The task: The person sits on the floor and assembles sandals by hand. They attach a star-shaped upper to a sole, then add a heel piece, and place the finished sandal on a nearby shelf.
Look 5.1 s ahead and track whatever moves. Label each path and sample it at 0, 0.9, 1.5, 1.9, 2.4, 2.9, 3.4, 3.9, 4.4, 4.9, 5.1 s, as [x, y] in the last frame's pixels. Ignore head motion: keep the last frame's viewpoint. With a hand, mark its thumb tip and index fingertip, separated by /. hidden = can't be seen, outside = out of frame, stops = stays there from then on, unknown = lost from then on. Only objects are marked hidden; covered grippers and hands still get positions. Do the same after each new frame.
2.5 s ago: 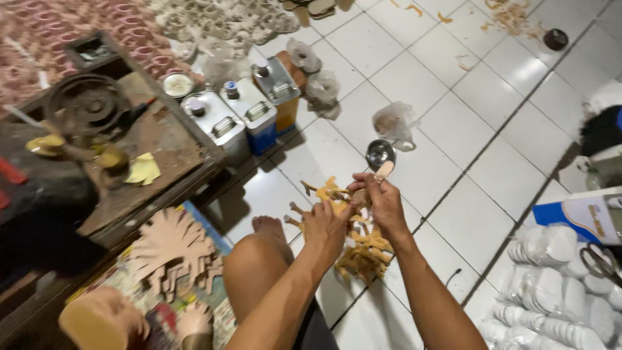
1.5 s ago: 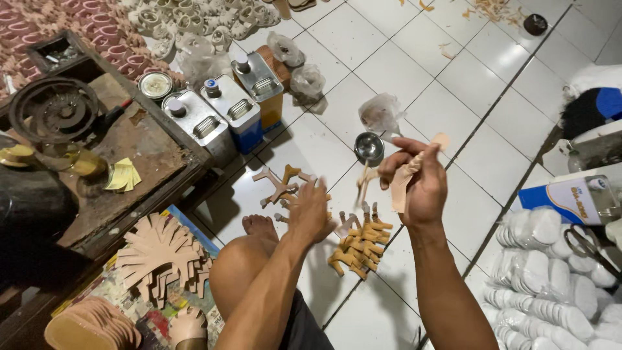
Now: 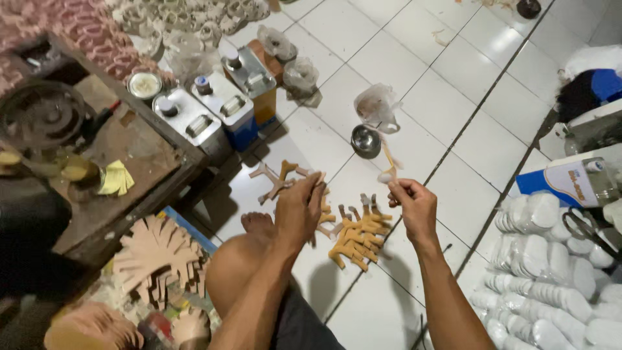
beige braided heel strap piece: [391, 165] outside outside outside outside outside outside outside outside outside outside
beige sandal on wooden last: [191, 330] [191, 330] [191, 330] [191, 330] [191, 330] [191, 330] [191, 330] [191, 330] [191, 330] [196, 325] [204, 325]
left hand: [325, 187]/[320, 175] outside outside outside outside outside outside outside outside outside outside
right hand: [389, 178]/[386, 179] [306, 324]/[276, 330] outside outside outside outside outside outside outside outside outside

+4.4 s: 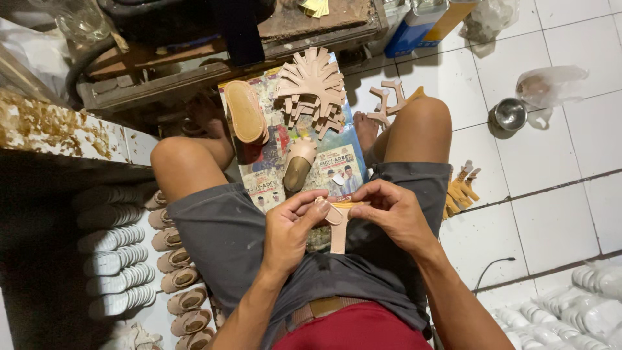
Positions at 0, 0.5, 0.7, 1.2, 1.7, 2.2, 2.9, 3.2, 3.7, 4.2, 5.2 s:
beige braided heel strap piece: [338, 218] [372, 184] [377, 182] [345, 168] [355, 179] [354, 205] [336, 194] [332, 204] [326, 208] [322, 199] [334, 185]
beige sandal on wooden last: [298, 164] [301, 155] [306, 159] [328, 159] [338, 172] [325, 194] [324, 187] [312, 199] [304, 201] [304, 198] [335, 141]
left hand: [323, 205]/[328, 192] [315, 150]/[289, 122] [319, 162]/[279, 124] [316, 150]/[320, 138] [343, 188]/[329, 160] [349, 233]/[338, 189] [313, 199]/[316, 180] [328, 231]/[319, 193] [319, 235]/[314, 200] [309, 220]/[301, 188] [316, 204]/[297, 192]
right hand: [356, 211]/[356, 199] [393, 181]/[395, 178] [397, 183]/[400, 180] [360, 191]/[374, 175] [359, 206]/[378, 176] [363, 236]/[371, 207] [354, 219]/[356, 185] [347, 230]/[349, 200] [347, 239]/[343, 211] [339, 235]/[339, 199] [341, 192]/[337, 183]

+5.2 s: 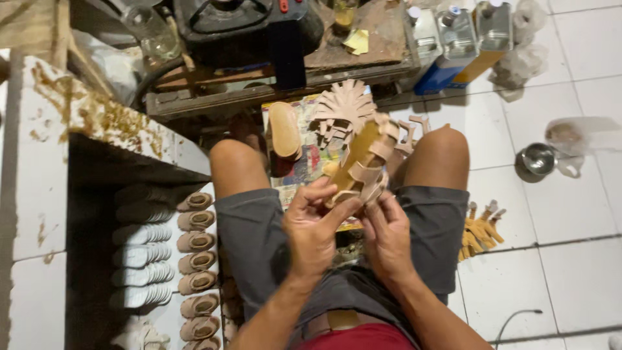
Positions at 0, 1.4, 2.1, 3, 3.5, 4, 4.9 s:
beige braided heel strap piece: [367, 192] [247, 229] [249, 230] [245, 223] [259, 244] [259, 257] [274, 232]
beige sandal on wooden last: [365, 161] [246, 223] [245, 226] [240, 223] [260, 239] [264, 247] [286, 221]
left hand: [351, 205]/[335, 194] [244, 222]/[241, 215] [245, 229]/[242, 222] [249, 239]/[245, 231] [259, 262]/[244, 239] [257, 268]/[244, 262] [264, 248]/[256, 246]
right hand: [373, 200]/[369, 192] [244, 215]/[248, 208] [250, 206]/[243, 197] [245, 229]/[247, 211] [260, 257]/[260, 205] [262, 242]/[254, 224] [292, 214]/[272, 187]

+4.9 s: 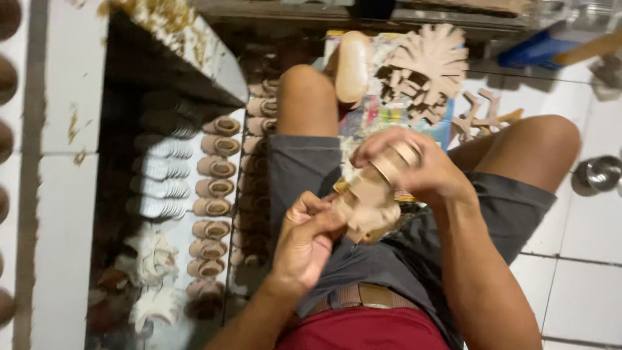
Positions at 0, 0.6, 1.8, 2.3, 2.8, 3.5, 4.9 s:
beige braided heel strap piece: [356, 199] [380, 146] [325, 180] [320, 177] [330, 181] [347, 187] [398, 232]
beige sandal on wooden last: [375, 191] [384, 149] [331, 164] [325, 167] [335, 179] [374, 156] [404, 204]
left hand: [335, 213]/[323, 208] [349, 174]/[397, 165] [320, 190]/[305, 184] [312, 192]/[298, 183] [326, 202]/[318, 191] [355, 195]/[341, 177] [398, 206]/[404, 182]
right hand: [398, 188]/[367, 143] [377, 106]/[365, 115] [347, 167]/[338, 124] [319, 153]/[317, 143] [350, 197]/[337, 184] [407, 143]/[408, 106] [436, 216]/[415, 181]

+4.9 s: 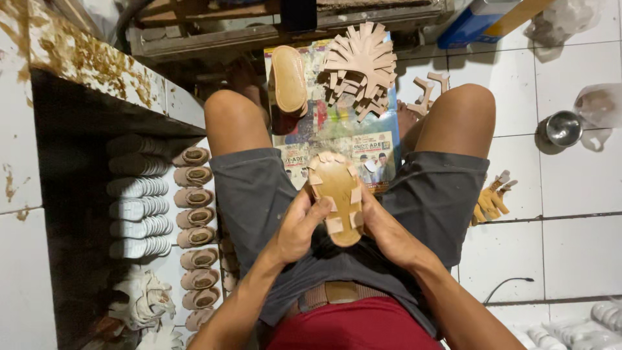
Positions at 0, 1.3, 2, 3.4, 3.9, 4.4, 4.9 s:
beige braided heel strap piece: [336, 225] [334, 266] [314, 184] [361, 196] [362, 191] [316, 189] [335, 197]
beige sandal on wooden last: [336, 197] [338, 240] [320, 188] [360, 192] [363, 190] [317, 203] [335, 216]
left hand: [326, 200]/[334, 176] [335, 222]/[336, 221] [263, 151]/[328, 137] [367, 219]/[344, 178] [373, 218]/[351, 174] [278, 167]/[331, 174] [308, 182]/[350, 189]
right hand: [364, 203]/[349, 174] [354, 227]/[341, 212] [366, 254]/[367, 219] [373, 157]/[344, 157] [372, 157]/[344, 160] [358, 211]/[356, 203] [360, 201]/[355, 183]

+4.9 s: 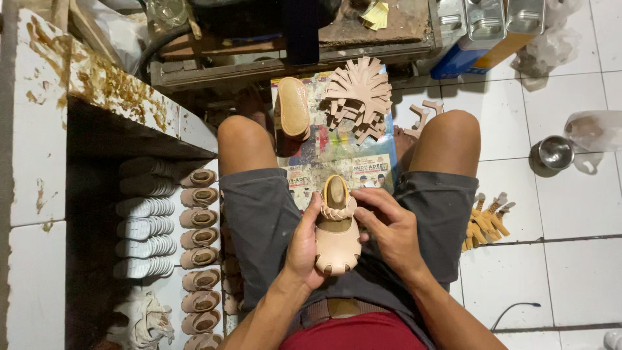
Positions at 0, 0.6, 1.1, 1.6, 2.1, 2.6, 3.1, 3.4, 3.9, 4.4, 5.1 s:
beige braided heel strap piece: [336, 209] [328, 218] [323, 206] [337, 183] [377, 223] [362, 230] [247, 274] [211, 277] [245, 263] [267, 258] [171, 299]
beige sandal on wooden last: [336, 227] [328, 233] [324, 220] [338, 198] [376, 223] [361, 231] [235, 247] [211, 242] [241, 227] [263, 219] [157, 283]
left hand: [312, 195]/[350, 201] [305, 201]/[348, 203] [299, 188]/[342, 191] [321, 219]/[296, 192] [382, 246]/[357, 213] [366, 253]/[341, 222] [216, 258]/[239, 206] [159, 244]/[228, 209] [202, 236]/[241, 196] [246, 232]/[252, 197] [143, 292]/[140, 262]
right hand: [359, 213]/[354, 197] [367, 228]/[366, 223] [370, 212]/[365, 219] [362, 199]/[336, 209] [366, 183]/[345, 197] [364, 185]/[341, 208] [275, 208]/[262, 182] [259, 235]/[251, 197] [264, 246]/[265, 201] [281, 239]/[284, 195] [296, 189]/[295, 170]

